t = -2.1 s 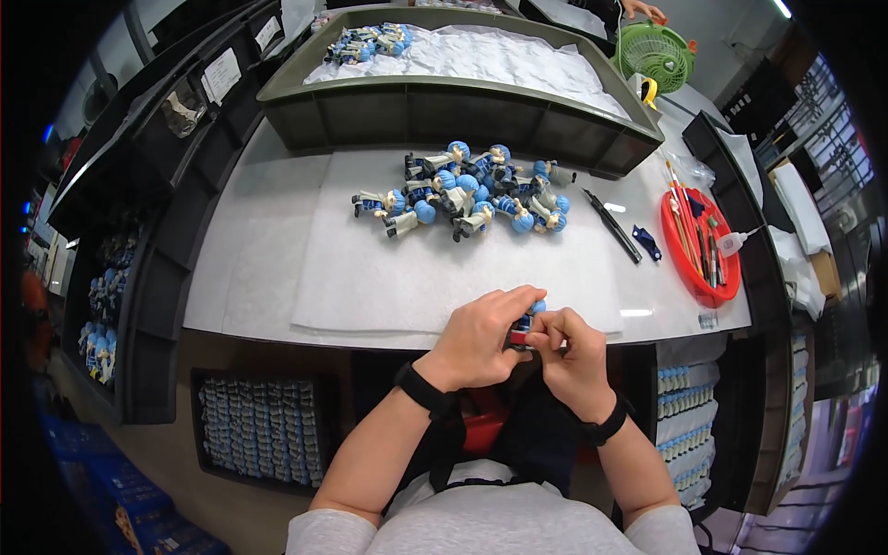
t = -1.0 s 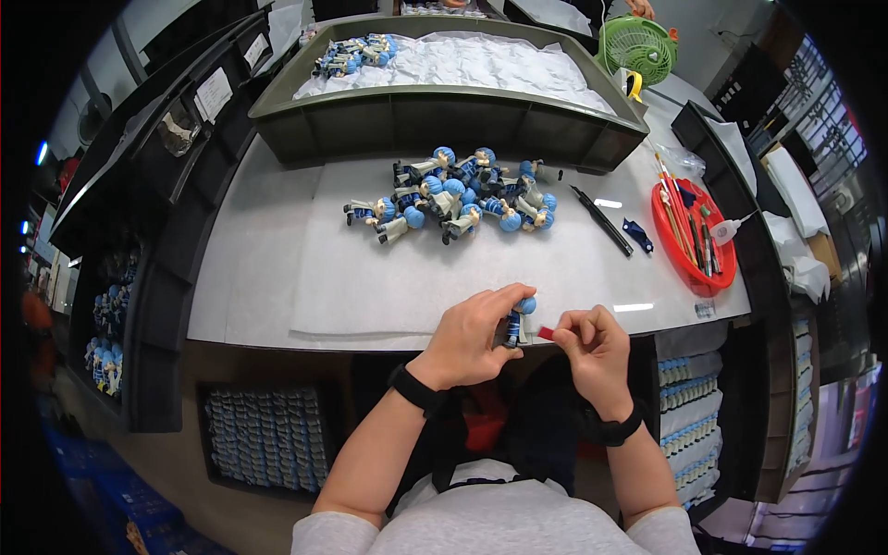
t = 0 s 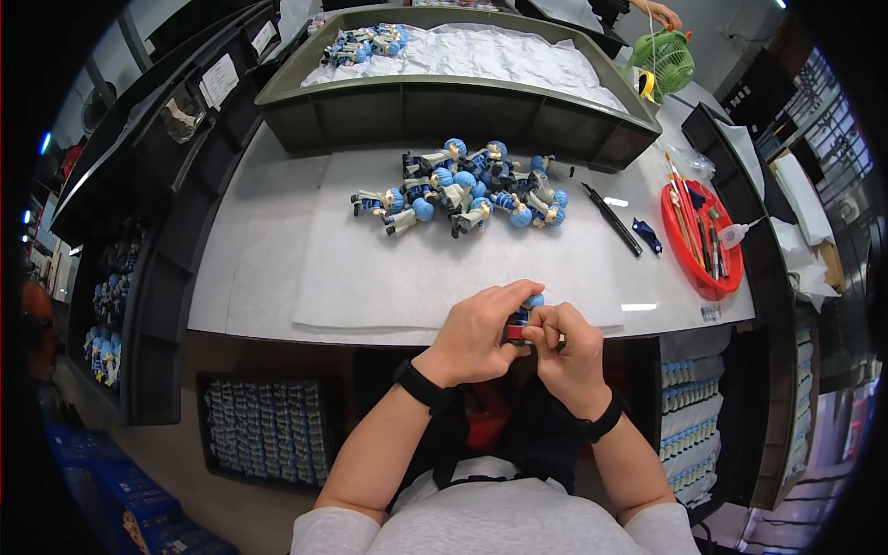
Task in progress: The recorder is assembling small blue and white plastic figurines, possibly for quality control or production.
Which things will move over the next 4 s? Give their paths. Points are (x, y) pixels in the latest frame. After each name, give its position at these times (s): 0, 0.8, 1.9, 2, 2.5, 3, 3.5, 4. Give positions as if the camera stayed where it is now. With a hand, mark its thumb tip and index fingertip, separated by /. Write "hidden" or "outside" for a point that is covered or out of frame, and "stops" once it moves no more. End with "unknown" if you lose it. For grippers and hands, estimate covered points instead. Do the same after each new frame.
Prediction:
red and gray sanding block: (516, 333) (522, 336) (536, 320) (527, 323) (510, 332) (514, 329) (529, 329) (516, 325)
right hand: (531, 331)/(555, 340) (536, 333)/(561, 341) (556, 320)/(580, 323) (543, 321)/(568, 326) (533, 331)/(557, 341) (533, 327)/(555, 338) (543, 326)/(567, 338) (538, 324)/(559, 335)

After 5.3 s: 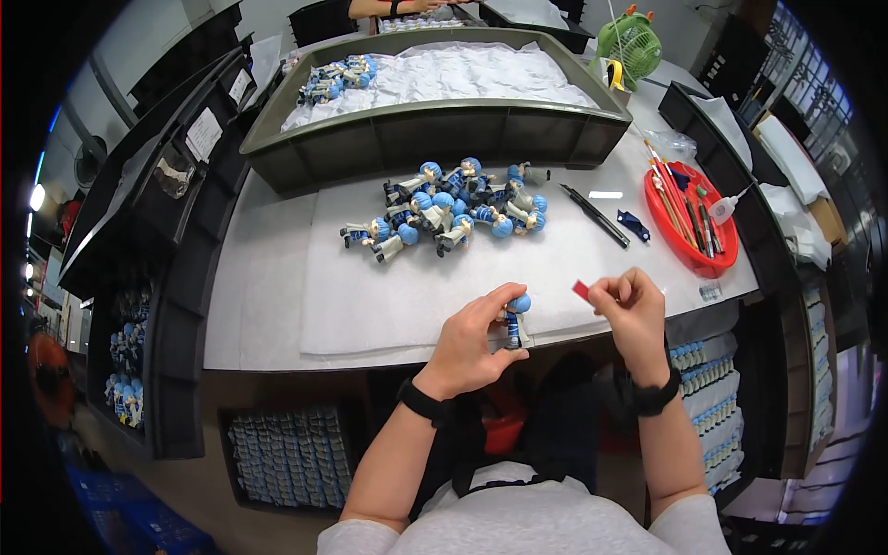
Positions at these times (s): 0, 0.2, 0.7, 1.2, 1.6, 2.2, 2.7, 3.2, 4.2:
red and gray sanding block: (583, 290) (581, 250) stops
blue-haired figurine: (516, 321) (512, 318) (513, 311) (514, 334) (523, 334) (512, 346) (586, 358) (716, 349) hidden
left hand: (524, 355)/(526, 288) (523, 354)/(519, 286) (519, 344)/(502, 273) (500, 330)/(494, 300) (503, 332)/(507, 302) (489, 327)/(498, 318) (572, 366)/(573, 345) (568, 360)/(579, 337) (529, 246)/(539, 231)
right hand: (591, 293)/(618, 302) (580, 281)/(594, 269) (528, 334)/(517, 309) (527, 367)/(539, 324) (534, 367)/(549, 327) (525, 382)/(535, 347) (581, 378)/(598, 349) (711, 351)/(716, 350) (713, 320)/(721, 311)

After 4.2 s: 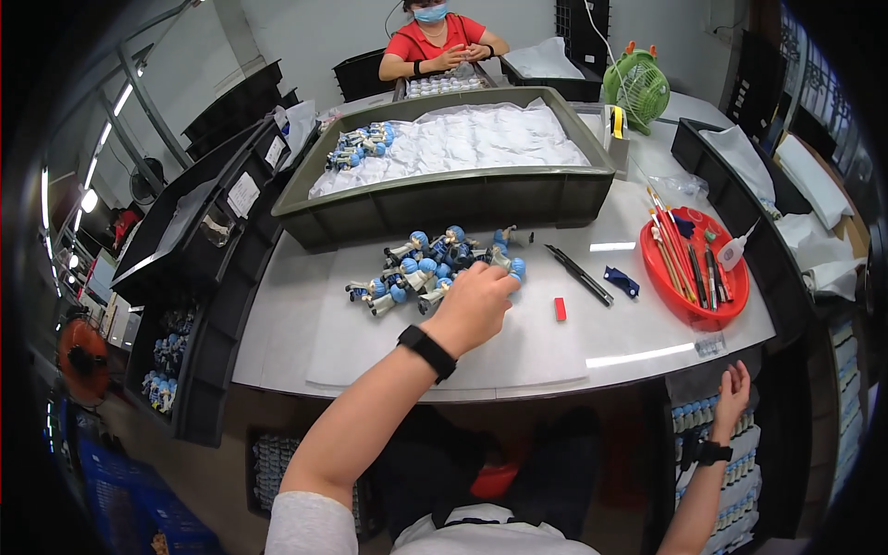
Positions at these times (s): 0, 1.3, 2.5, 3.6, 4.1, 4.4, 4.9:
red and gray sanding block: (559, 309) (559, 309) (559, 309) (564, 304) (542, 341) (521, 354) (514, 349)
blue-haired figurine: (502, 275) (469, 391) (480, 389) (463, 378) (484, 369) stops
left hand: (504, 305)/(513, 291) (457, 371)/(475, 355) (469, 387)/(475, 362) (466, 375)/(468, 361) (487, 375)/(488, 361) (490, 381)/(489, 364) (497, 380)/(491, 364)
right hand: (726, 373)/(736, 363) (503, 398)/(493, 389) (485, 418)/(511, 381) (564, 318)/(566, 305) (542, 351)/(534, 334) (520, 358)/(518, 350) (515, 350)/(520, 351)

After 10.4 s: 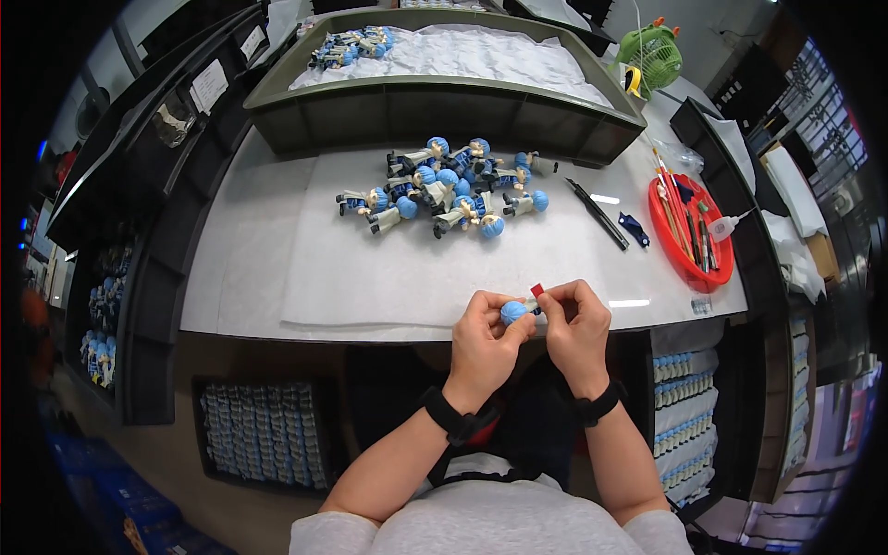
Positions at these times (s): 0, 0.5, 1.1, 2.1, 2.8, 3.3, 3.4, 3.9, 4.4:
red and gray sanding block: (538, 291) (537, 286) (552, 261) (560, 255) stops
blue-haired figurine: (522, 311) (521, 308) (524, 309) (516, 331) (526, 338) (710, 359) (702, 364) hidden hidden
left hand: (527, 315)/(515, 303) (527, 316)/(516, 303) (525, 312)/(516, 300) (500, 321)/(502, 296) (523, 339)/(524, 311) (507, 321)/(512, 293) (508, 322)/(514, 296) (530, 331)/(535, 308) (491, 245)/(513, 231)
right hand: (546, 292)/(553, 298) (547, 284)/(552, 288) (564, 260)/(568, 255) (523, 368)/(541, 317) (546, 349)/(542, 331) (703, 362)/(710, 356) (699, 368)/(705, 361) (687, 372)/(687, 365) (691, 338)/(700, 323)

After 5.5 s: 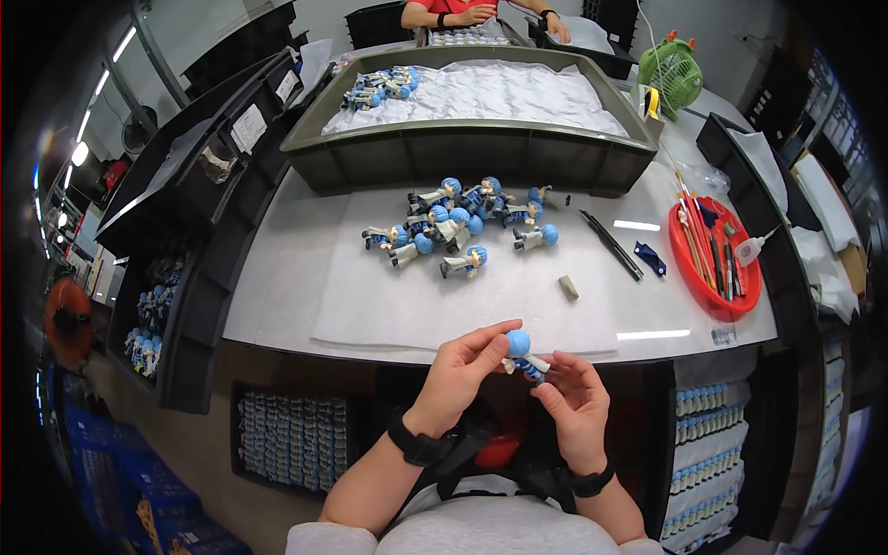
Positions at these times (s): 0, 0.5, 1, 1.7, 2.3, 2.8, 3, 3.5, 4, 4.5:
blue-haired figurine: (523, 357) (529, 362) (521, 364) (738, 384) hidden hidden hidden hidden hidden hidden
blue-haired figurine: (409, 251) (409, 251) (409, 251) (409, 251) (409, 251) (409, 251) (411, 248) (467, 331) (516, 366) (520, 336)
left hand: (508, 341)/(520, 325) (507, 346)/(517, 337) (502, 353)/(508, 335) (512, 351)/(520, 329) (519, 352)/(522, 334) (460, 273)/(457, 256) (415, 262)/(410, 244) (477, 328)/(473, 300) (495, 348)/(506, 337) (519, 345)/(509, 320)
right hand: (542, 387)/(551, 354) (539, 392)/(570, 350) (536, 399)/(558, 362) (731, 390)/(734, 387) (720, 401)/(723, 398) (723, 376)/(725, 366) (684, 370)/(685, 357) (537, 386)/(543, 354) (523, 394)/(532, 359) (577, 322)/(582, 300)

